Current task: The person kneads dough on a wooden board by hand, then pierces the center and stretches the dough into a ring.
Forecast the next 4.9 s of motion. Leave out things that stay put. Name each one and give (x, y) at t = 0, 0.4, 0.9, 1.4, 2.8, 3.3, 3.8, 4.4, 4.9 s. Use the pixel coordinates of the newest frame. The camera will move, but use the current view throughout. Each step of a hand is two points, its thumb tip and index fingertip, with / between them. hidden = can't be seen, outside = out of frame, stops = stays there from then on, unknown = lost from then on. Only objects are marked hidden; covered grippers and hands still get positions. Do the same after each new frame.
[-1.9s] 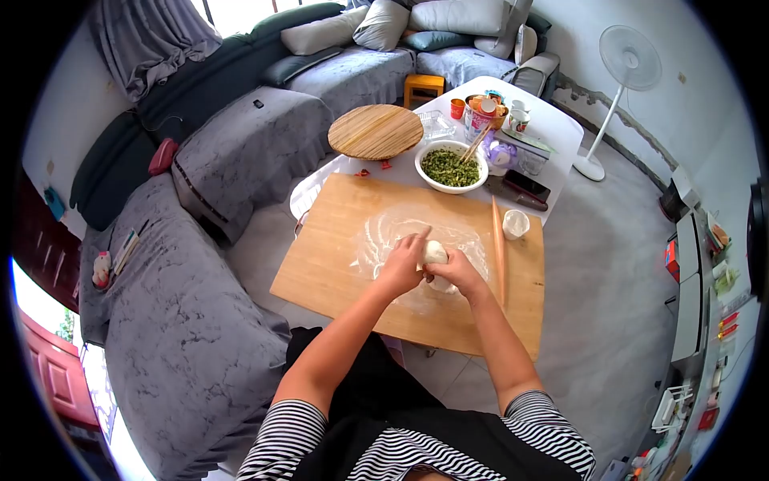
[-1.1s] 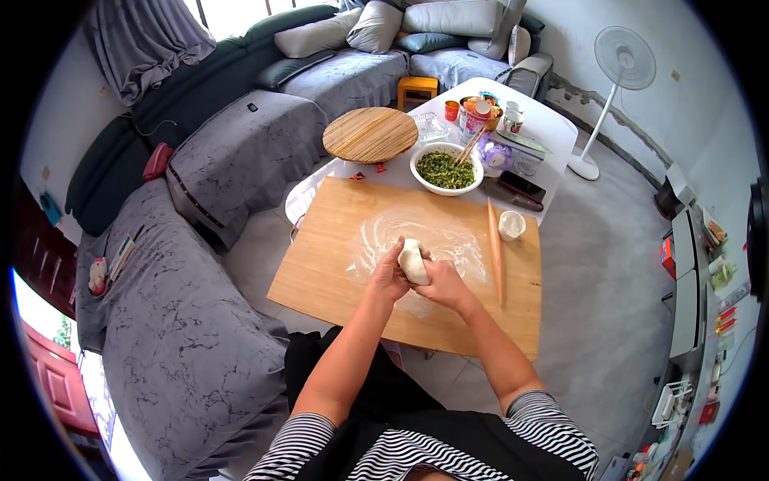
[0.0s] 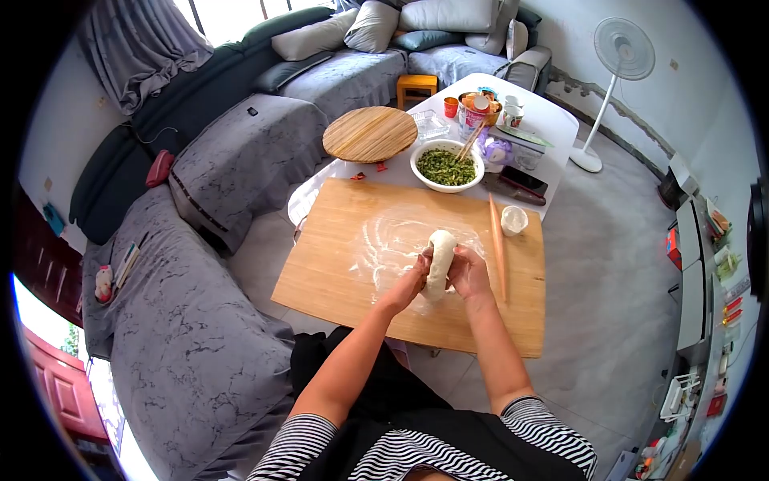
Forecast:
white dough: (440, 262) (426, 261) (442, 258) (427, 258) (422, 270) (438, 272) (419, 262) (435, 264) (427, 265)
left hand: (426, 255)/(443, 264) (399, 225)/(434, 237) (460, 276)/(450, 272) (392, 234)/(433, 242) (420, 230)/(432, 241) (407, 258)/(438, 269) (415, 234)/(429, 246) (443, 294)/(438, 296) (440, 280)/(442, 274)
right hand: (458, 250)/(435, 244) (440, 255)/(422, 267) (471, 228)/(432, 244) (433, 263)/(428, 273) (445, 253)/(415, 263) (451, 241)/(432, 254) (445, 252)/(416, 262) (451, 233)/(440, 244) (442, 241)/(419, 250)

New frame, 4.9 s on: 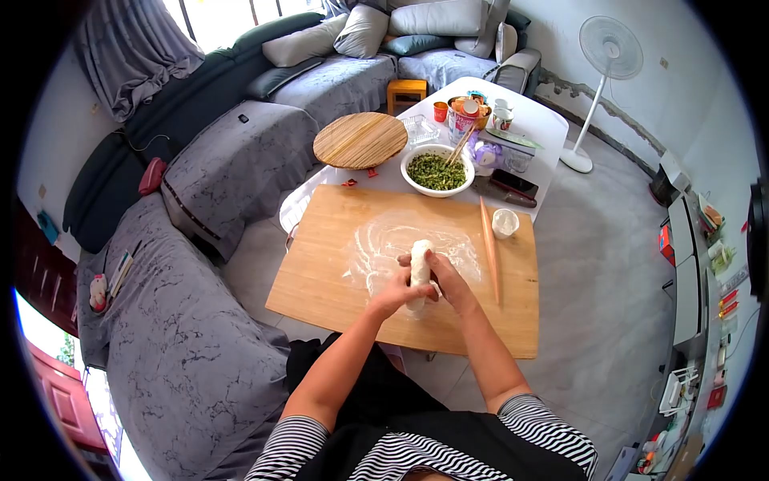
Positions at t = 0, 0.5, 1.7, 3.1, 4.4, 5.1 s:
white dough: (419, 269) (399, 265) (417, 261) (423, 258) (411, 264) (429, 268)
left hand: (432, 284)/(434, 279) (396, 240)/(398, 247) (421, 240)/(422, 242) (404, 242)/(426, 249) (394, 228)/(414, 242) (439, 263)/(439, 274)
right hand: (433, 246)/(411, 255) (403, 263)/(399, 272) (413, 287)/(412, 285) (414, 262)/(410, 265) (404, 285)/(410, 284) (446, 234)/(415, 244)

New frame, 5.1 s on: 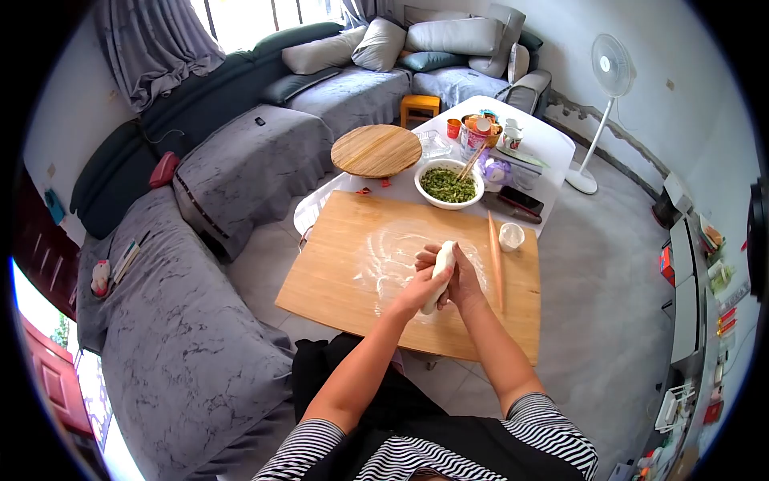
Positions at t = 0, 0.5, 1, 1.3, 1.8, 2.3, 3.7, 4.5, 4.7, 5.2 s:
white dough: (441, 272) (428, 273) (395, 285) (404, 283) (414, 283) (406, 283) (451, 272) (444, 272) stops
left hand: (451, 267)/(450, 278) (435, 285)/(433, 295) (389, 282)/(388, 274) (401, 282)/(399, 271) (399, 277)/(399, 266) (395, 286)/(394, 275) (451, 294)/(444, 263) (397, 264)/(387, 249) (389, 272)/(383, 255) (372, 268)/(371, 257)
right hand: (458, 240)/(429, 248) (423, 245)/(425, 255) (379, 266)/(391, 271) (387, 265)/(399, 270) (390, 262)/(403, 267) (383, 261)/(394, 272) (446, 252)/(448, 254) (426, 281)/(433, 275) (421, 285)/(428, 280) (422, 287)/(430, 277)

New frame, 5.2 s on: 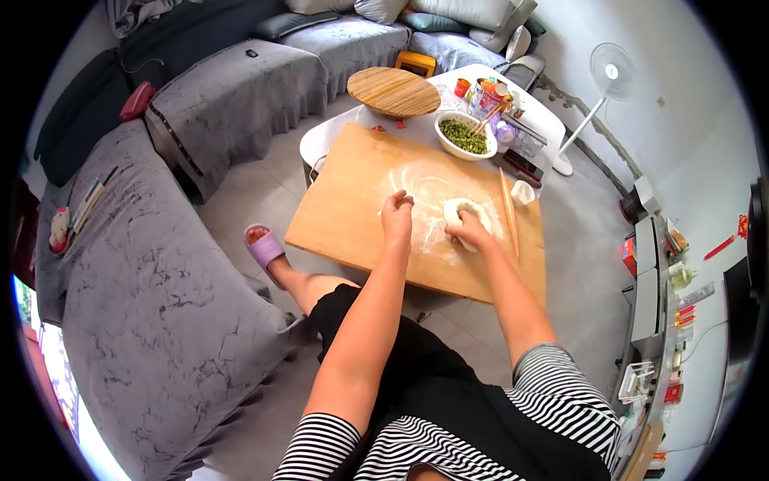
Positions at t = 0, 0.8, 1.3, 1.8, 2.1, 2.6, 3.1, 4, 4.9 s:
white dough: (464, 216) (515, 185) (465, 199) (453, 203) (452, 206) (477, 183) (468, 185) (443, 203) (452, 212)
left hand: (409, 203)/(404, 191) (500, 252)/(499, 231) (441, 188)/(440, 188) (438, 179)/(452, 193) (449, 177)/(450, 187) (485, 191)/(478, 194) (481, 193)/(477, 192) (423, 173)/(427, 187) (435, 182)/(437, 195)
right hand: (446, 229)/(453, 221) (520, 178)/(514, 173) (458, 209)/(459, 194) (450, 226)/(447, 211) (453, 235)/(456, 216) (484, 170)/(467, 176) (468, 173)/(458, 185) (448, 222)/(451, 215) (462, 231)/(461, 225)

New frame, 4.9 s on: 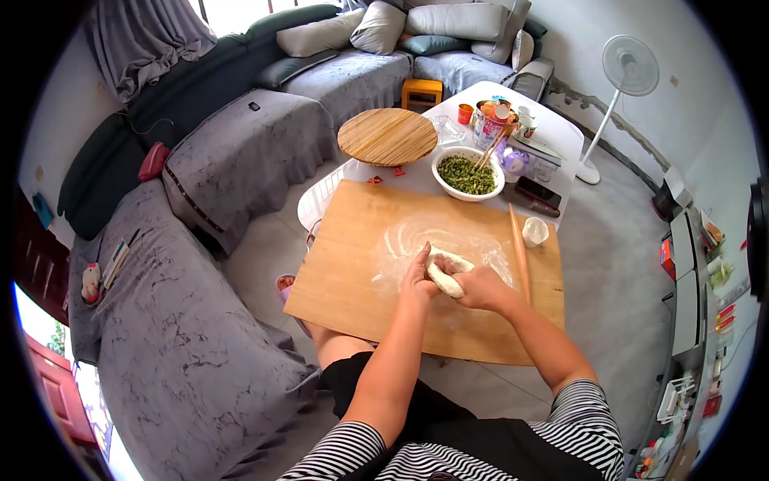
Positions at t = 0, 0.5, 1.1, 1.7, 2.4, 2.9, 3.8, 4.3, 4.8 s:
white dough: (447, 273) (433, 249) (438, 262) (444, 263) (434, 261) (442, 269) (448, 272) (452, 276) (447, 269)
left hand: (428, 241)/(432, 254) (424, 229)/(434, 240) (433, 239)/(436, 249) (438, 241)/(441, 250) (423, 232)/(425, 243) (427, 243)/(431, 255) (424, 247)/(422, 264) (446, 255)/(448, 261) (438, 246)/(442, 253)
right hand: (456, 295)/(457, 287) (445, 278)/(441, 264) (445, 288)/(444, 269) (448, 292)/(447, 277) (446, 291)/(450, 276) (441, 293)/(439, 274) (459, 306)/(457, 289) (451, 300)/(455, 288) (448, 297)/(445, 285)

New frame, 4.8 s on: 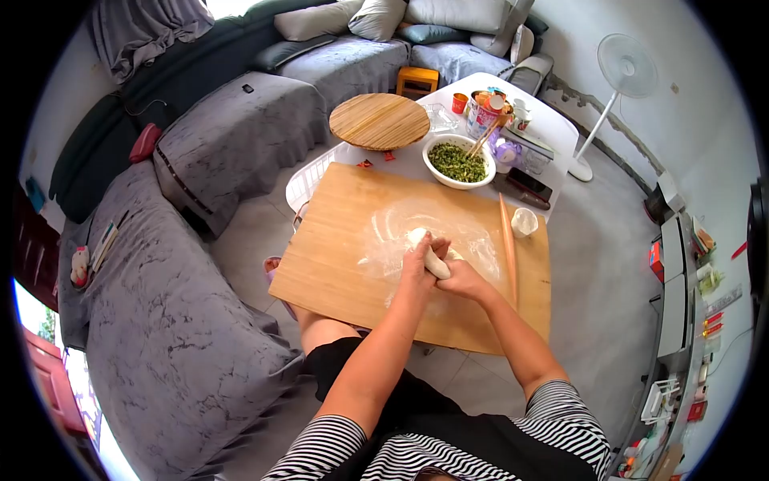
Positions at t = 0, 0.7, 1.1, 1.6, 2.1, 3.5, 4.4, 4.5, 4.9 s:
left hand: (425, 230)/(429, 238) (402, 225)/(416, 235) (417, 217)/(423, 227) (409, 226)/(418, 237) (399, 222)/(408, 234) (431, 225)/(430, 230) (409, 226)/(413, 239) (412, 226)/(417, 240) (398, 223)/(414, 234)
right hand: (434, 283)/(431, 270) (445, 288)/(442, 270) (433, 279)/(430, 259) (434, 278)/(436, 265) (427, 274)/(434, 264) (425, 273)/(416, 260) (429, 277)/(434, 270) (439, 280)/(445, 273) (434, 282)/(439, 270)

